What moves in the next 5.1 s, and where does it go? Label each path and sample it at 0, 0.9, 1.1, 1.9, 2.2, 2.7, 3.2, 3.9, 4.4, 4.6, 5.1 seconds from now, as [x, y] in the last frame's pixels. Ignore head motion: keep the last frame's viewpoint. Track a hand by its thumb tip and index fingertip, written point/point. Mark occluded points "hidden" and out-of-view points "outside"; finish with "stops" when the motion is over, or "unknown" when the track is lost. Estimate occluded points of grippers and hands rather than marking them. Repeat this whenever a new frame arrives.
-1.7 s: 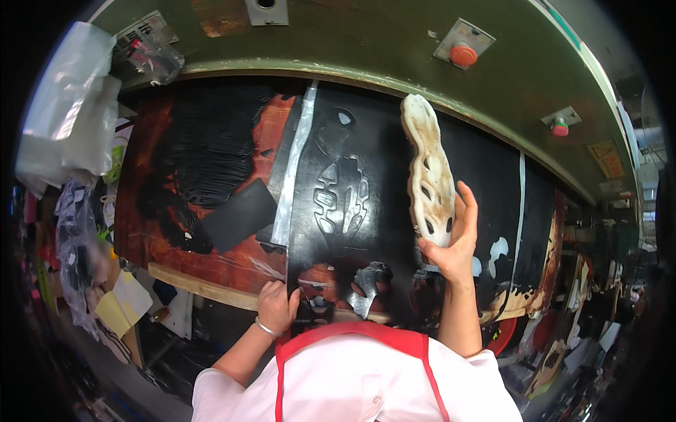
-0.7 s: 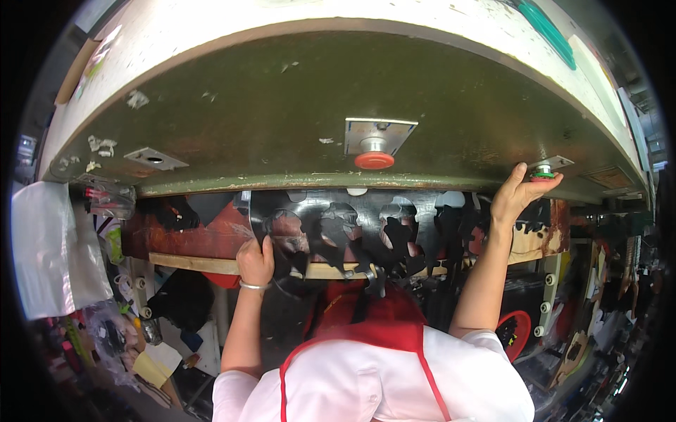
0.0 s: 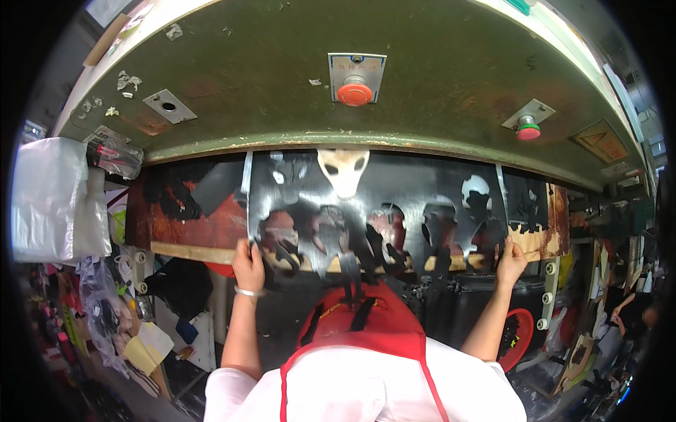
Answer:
cream sole-shaped cutting die: [343, 165] [421, 222] [399, 222] [392, 191] [394, 195] [390, 174] [380, 175] [365, 177] [387, 215] [439, 218] [458, 226]
large black rubber sheet: [370, 200] [370, 241] [367, 242] [367, 242] [367, 242] [368, 212] [360, 203] [370, 199] [358, 247] [363, 244] [363, 240]
left hand: [254, 243]/[253, 244] [261, 329]/[268, 332] [227, 304]/[232, 308] [412, 251]/[412, 241] [298, 244]/[296, 238] [253, 255]/[255, 262] [247, 206]/[246, 215] [233, 253]/[231, 246] [247, 317]/[255, 322] [252, 325]/[258, 332] [249, 321]/[257, 327]
right hand: [507, 233]/[503, 236] [402, 297]/[443, 239] [388, 284]/[423, 240] [387, 281]/[415, 253] [381, 269]/[416, 240] [436, 187]/[473, 167] [483, 148]/[533, 148] [484, 239]/[494, 236] [380, 278]/[413, 229] [438, 288]/[467, 240] [437, 290]/[474, 255]

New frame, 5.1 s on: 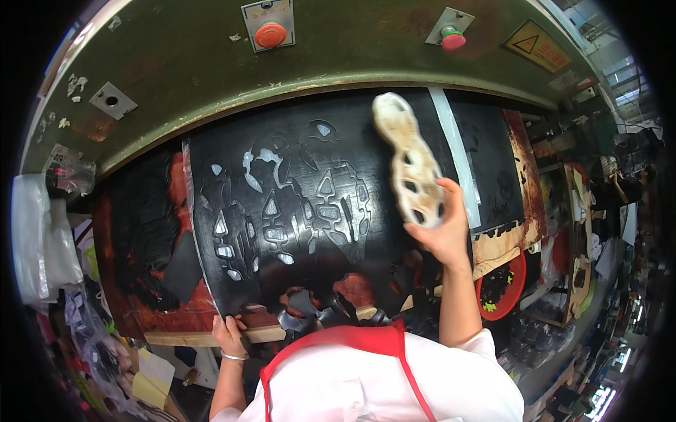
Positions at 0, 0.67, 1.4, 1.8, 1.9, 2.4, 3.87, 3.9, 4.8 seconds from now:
cream sole-shaped cutting die: [411, 158] [372, 120] [361, 109] [371, 120] [373, 128] [408, 166] [409, 145] [408, 144] hidden
large black rubber sheet: [322, 206] [314, 177] [312, 160] [316, 180] [317, 181] [317, 198] [317, 198] [317, 198] [298, 183]
left hand: [228, 316]/[238, 320] [205, 235]/[214, 246] [193, 200]/[201, 212] [203, 252]/[205, 247] [202, 253]/[197, 244] [242, 244]/[225, 224] [230, 242]/[217, 222] [230, 242]/[217, 221] [194, 206]/[181, 206]
right hand: [406, 224]/[434, 179] [431, 54]/[480, 53] [437, 140]/[439, 150] [456, 187]/[468, 181] [428, 181]/[454, 158] [428, 211]/[438, 163] [415, 195]/[445, 164] [417, 192]/[446, 162] [408, 66]/[460, 58]

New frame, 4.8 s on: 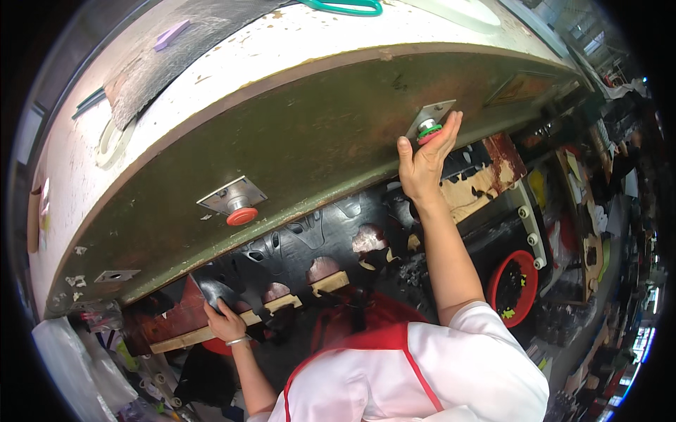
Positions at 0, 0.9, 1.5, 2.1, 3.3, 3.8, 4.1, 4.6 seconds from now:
cream sole-shaped cutting die: hidden [376, 182] [399, 224] [474, 222] [514, 257] stops
large black rubber sheet: [306, 248] [326, 255] [329, 275] [354, 289] stops
black rubber scrap: hidden hidden hidden [419, 252] [327, 194] hidden hidden hidden
black rubber cut-out sole piece: hidden [337, 224] [365, 277] [365, 277] [365, 277] [365, 277] [365, 277] [369, 281]
left hand: [219, 301]/[207, 300] [216, 333]/[221, 337] [221, 345]/[206, 341] [353, 302]/[351, 280] [301, 194]/[330, 176] [337, 304]/[340, 279] [401, 338]/[412, 328] [390, 306]/[391, 300]
right hand: [395, 137]/[454, 113] [438, 224]/[440, 233] [515, 229]/[505, 218] [483, 267]/[489, 232] [414, 313]/[426, 287] [420, 343]/[421, 329] [413, 340]/[410, 321] [387, 319]/[382, 321]

